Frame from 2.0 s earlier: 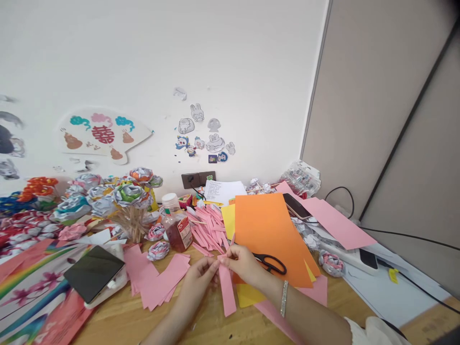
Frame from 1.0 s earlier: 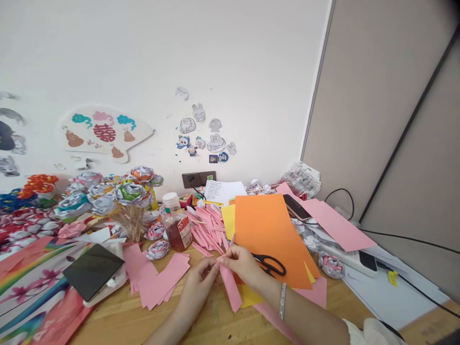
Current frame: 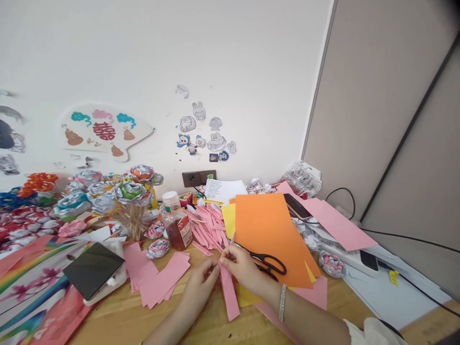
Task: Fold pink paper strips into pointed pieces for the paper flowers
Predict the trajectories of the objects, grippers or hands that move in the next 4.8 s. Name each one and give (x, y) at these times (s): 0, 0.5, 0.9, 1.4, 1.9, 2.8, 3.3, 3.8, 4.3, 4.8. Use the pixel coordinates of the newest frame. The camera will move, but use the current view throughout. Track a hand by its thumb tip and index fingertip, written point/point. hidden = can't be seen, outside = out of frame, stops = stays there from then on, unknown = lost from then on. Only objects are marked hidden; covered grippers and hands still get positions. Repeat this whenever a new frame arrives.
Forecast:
folded pink paper strip: (229, 290) (227, 291) (228, 292) (224, 289) (219, 287) (212, 275) (211, 270) (210, 274) (207, 274) (218, 256)
left hand: (223, 265)/(226, 272) (225, 264)/(225, 276) (225, 264)/(225, 275) (223, 263)/(222, 274) (219, 262)/(217, 273) (207, 255)/(205, 264) (207, 252)/(206, 257) (211, 254)/(207, 253) (199, 246)/(204, 254) (219, 255)/(230, 262)
right hand: (222, 261)/(223, 264) (222, 260)/(220, 261) (221, 262)/(225, 266) (219, 268)/(226, 269) (220, 259)/(225, 268) (210, 280)/(213, 278) (212, 290)/(206, 274) (214, 290)/(206, 274) (212, 291)/(211, 283) (214, 264)/(215, 278)

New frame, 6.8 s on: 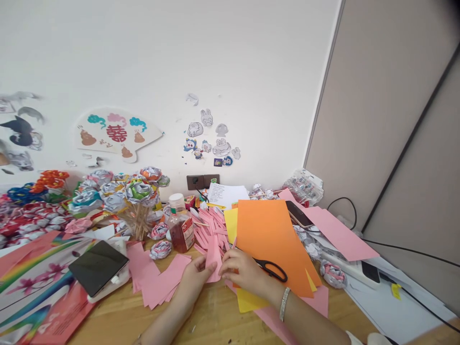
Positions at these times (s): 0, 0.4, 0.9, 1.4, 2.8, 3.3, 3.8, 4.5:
folded pink paper strip: (213, 260) (214, 262) (217, 262) (217, 260) (224, 272) (227, 279) (227, 284) (231, 286)
left hand: (219, 261)/(216, 270) (222, 264)/(218, 274) (226, 266)/(227, 269) (229, 276)/(228, 267) (223, 269)/(222, 263) (221, 261)/(221, 269) (220, 260)/(219, 268) (222, 264)/(220, 269)
right hand: (221, 277)/(218, 278) (221, 274)/(221, 274) (223, 273)/(222, 271) (226, 269)/(222, 266) (232, 254)/(229, 257) (225, 262)/(220, 261) (227, 267)/(214, 260) (224, 266)/(222, 270)

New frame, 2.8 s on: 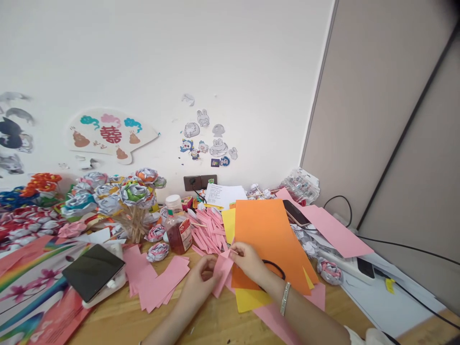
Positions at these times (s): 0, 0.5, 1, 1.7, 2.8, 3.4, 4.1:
folded pink paper strip: (222, 273) (226, 279) (225, 285) (229, 287) (230, 285) (219, 264) (221, 280)
left hand: (221, 270)/(221, 263) (219, 262)/(219, 270) (218, 261)/(217, 269) (220, 265)/(218, 270) (225, 270)/(220, 278) (225, 273)/(224, 263) (226, 273)/(229, 285)
right hand: (230, 254)/(228, 257) (223, 262)/(219, 262) (225, 267)/(213, 261) (222, 267)/(220, 271) (227, 267)/(224, 272) (224, 255)/(224, 261) (224, 260)/(230, 272)

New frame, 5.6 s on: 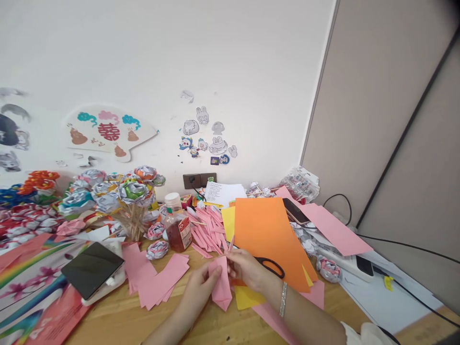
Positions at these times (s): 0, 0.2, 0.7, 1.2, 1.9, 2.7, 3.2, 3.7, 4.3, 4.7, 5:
folded pink paper strip: (221, 284) (220, 285) (224, 288) (224, 288) (226, 292) (226, 287) (228, 289) (225, 294) (223, 295) (218, 298) (217, 302)
left hand: (223, 266)/(227, 274) (224, 265)/(228, 277) (226, 271)/(228, 278) (219, 258)/(229, 270) (225, 266)/(231, 278) (224, 263)/(230, 266) (225, 267)/(229, 274) stops
right hand: (224, 250)/(228, 267) (223, 257)/(225, 268) (218, 266)/(221, 264) (218, 266)/(221, 262) (221, 266)/(221, 264) (221, 263)/(227, 264) (220, 265)/(225, 264) (221, 269)/(228, 269) (220, 270)/(227, 271) (221, 271)/(226, 275) (220, 275)/(225, 277)

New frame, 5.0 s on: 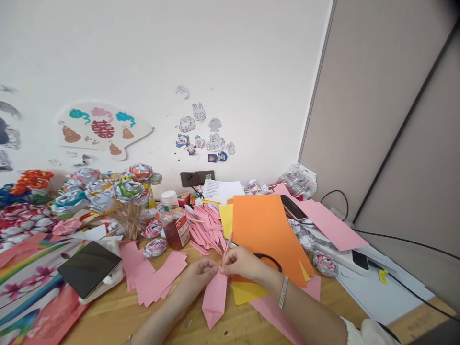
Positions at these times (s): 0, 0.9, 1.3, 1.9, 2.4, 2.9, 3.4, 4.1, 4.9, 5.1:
folded pink paper strip: (215, 298) (217, 296) (216, 284) (216, 284) (216, 286) (217, 287) (215, 288) (213, 289) (213, 293) (213, 295)

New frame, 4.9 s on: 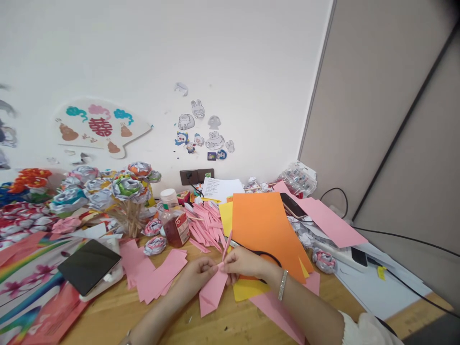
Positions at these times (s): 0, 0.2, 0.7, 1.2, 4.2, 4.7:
folded pink paper strip: (213, 290) (213, 292) (210, 289) (209, 292) (206, 282) (215, 257)
left hand: (219, 266)/(216, 275) (220, 265)/(216, 275) (221, 265)/(222, 274) (222, 265)/(227, 278) (213, 258)/(213, 255) (209, 250)/(202, 256)

